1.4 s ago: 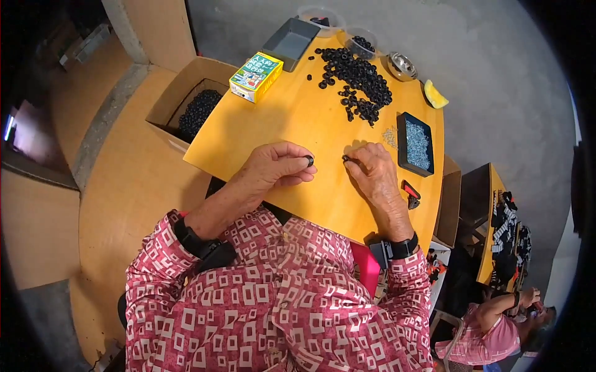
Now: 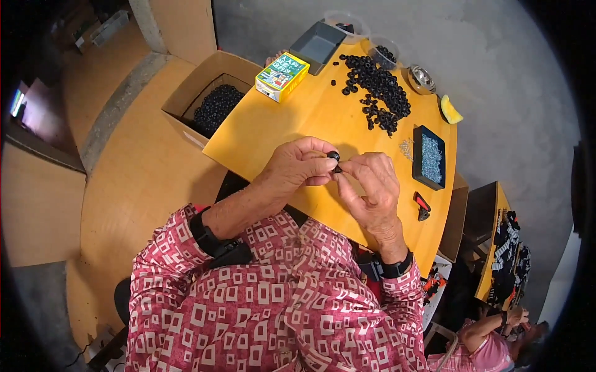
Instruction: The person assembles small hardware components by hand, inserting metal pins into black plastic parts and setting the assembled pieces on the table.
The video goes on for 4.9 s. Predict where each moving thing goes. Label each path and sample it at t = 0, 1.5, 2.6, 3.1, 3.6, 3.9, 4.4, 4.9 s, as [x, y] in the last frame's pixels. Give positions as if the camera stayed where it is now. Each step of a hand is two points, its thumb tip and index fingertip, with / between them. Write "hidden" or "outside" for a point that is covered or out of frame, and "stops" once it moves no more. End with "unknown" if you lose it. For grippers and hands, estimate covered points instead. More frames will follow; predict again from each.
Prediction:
round black plastic housing: [332, 156] [336, 161] [331, 160] [340, 173] [340, 171] [342, 175] stops
small black plastic insert: [338, 169] [345, 171] [343, 170] [349, 177] [353, 178] stops
left hand: [332, 161]/[333, 155] [337, 166]/[340, 160] [333, 166]/[333, 159] [337, 174]/[343, 169] [335, 170]/[342, 167] [338, 178]/[344, 172] [339, 183]/[344, 174] [339, 177]/[344, 171]
right hand: [340, 176]/[346, 167] [344, 179]/[352, 168] [344, 180]/[350, 170] [351, 184]/[356, 175] [354, 185]/[361, 176] [355, 187]/[361, 178] unknown

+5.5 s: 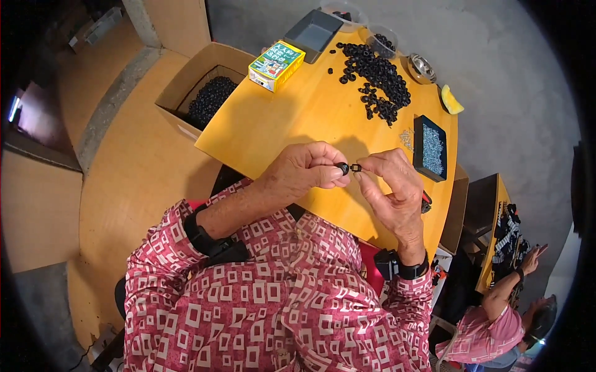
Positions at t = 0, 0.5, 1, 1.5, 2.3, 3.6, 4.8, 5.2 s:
left hand: [339, 171]/[345, 166] [341, 175]/[346, 171] [341, 176]/[345, 173] [337, 180]/[341, 170] [336, 178]/[343, 170] [333, 174]/[336, 167] [332, 174]/[336, 155] [331, 167]/[332, 143]
right hand: [361, 178]/[366, 165] [363, 175]/[363, 163] [360, 176]/[358, 165] [353, 182]/[351, 171] [347, 183]/[349, 169] [334, 179]/[348, 173] [333, 178]/[348, 178] [340, 175]/[356, 173]

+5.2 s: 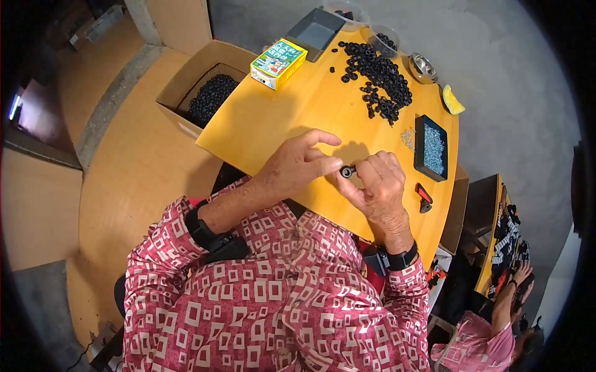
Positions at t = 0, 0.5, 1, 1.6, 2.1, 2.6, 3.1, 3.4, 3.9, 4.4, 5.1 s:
round black plastic housing: [346, 171] [337, 175] [336, 177] [318, 179] [339, 167] [349, 157] hidden hidden hidden hidden hidden
left hand: [332, 166]/[334, 142] [333, 176]/[336, 147] [332, 176]/[333, 151] [338, 135]/[356, 148] [325, 128]/[341, 137] [335, 153]/[339, 148] [268, 82]/[265, 67] [257, 92]/[252, 76] [293, 127]/[296, 116] [290, 128]/[293, 117] [289, 128]/[291, 118]
right hand: [341, 173]/[356, 171] [331, 178]/[348, 177] [328, 177]/[347, 179] [312, 182]/[322, 173] [331, 162]/[347, 169] [338, 158]/[357, 165] [335, 160]/[344, 153] [335, 157]/[341, 155] [330, 160]/[334, 159] stops

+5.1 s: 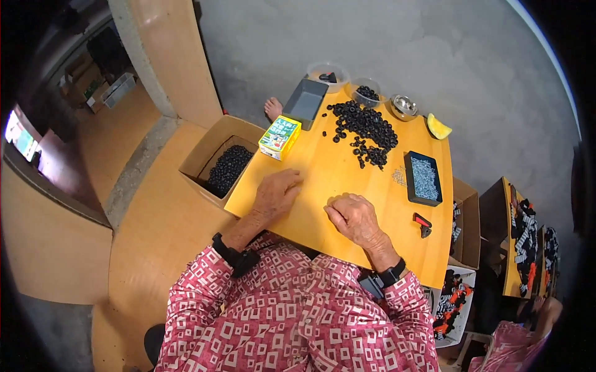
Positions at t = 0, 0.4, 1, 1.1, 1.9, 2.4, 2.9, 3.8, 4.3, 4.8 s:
left hand: [297, 189]/[298, 180] [297, 189]/[297, 180] [296, 188]/[296, 180] [296, 189]/[296, 180] [295, 190]/[296, 180] [294, 189]/[295, 180] [294, 189]/[294, 181] [312, 197]/[315, 187] [326, 352]/[373, 318] [330, 312]/[368, 284]
right hand: [331, 210]/[335, 208] [330, 209]/[335, 208] [330, 209]/[334, 207] [329, 209]/[334, 208] [330, 208]/[334, 208] [331, 207]/[334, 206] [331, 207]/[334, 205] [360, 197]/[361, 195] [373, 174]/[375, 175] [374, 139]/[377, 145]

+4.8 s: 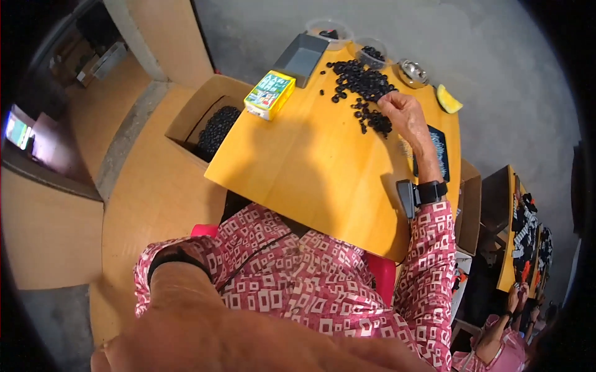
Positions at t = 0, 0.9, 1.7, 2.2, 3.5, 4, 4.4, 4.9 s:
round black plastic housing: hidden hidden [341, 132] [323, 165] [324, 166] [320, 169] stops
left hand: [321, 351]/[380, 303] [333, 236]/[368, 219] [306, 143]/[310, 132] [316, 160]/[323, 159] [313, 162]/[326, 165] [314, 166]/[324, 167] [310, 166]/[318, 161] [311, 168]/[318, 164]
right hand: [382, 102]/[384, 109] [354, 111]/[354, 109] [343, 138]/[342, 120] [330, 173]/[322, 149] [330, 176]/[330, 161] [328, 176]/[327, 162] [341, 167]/[341, 152] [378, 155]/[391, 136]

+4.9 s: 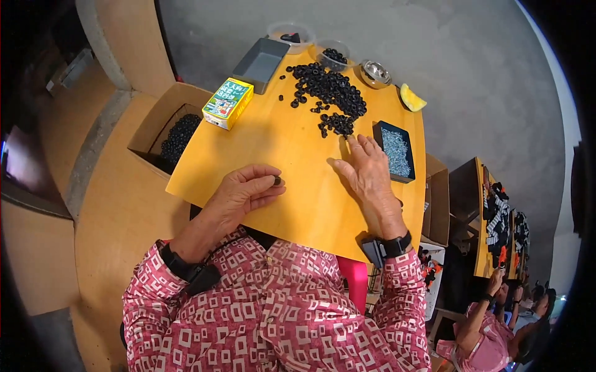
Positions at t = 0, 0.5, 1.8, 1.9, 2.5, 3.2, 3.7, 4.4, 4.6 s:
round black plastic housing: [277, 180] [276, 180] [277, 181] [277, 180] [277, 181] [278, 182] [283, 189] [298, 197] [303, 201]
right hand: [339, 159]/[352, 139] [321, 178]/[334, 151] [358, 177]/[357, 165] [360, 177]/[360, 166] [348, 182]/[353, 165] [360, 161]/[362, 156] [360, 158]/[359, 152] [323, 202]/[324, 194] [316, 208]/[316, 199]

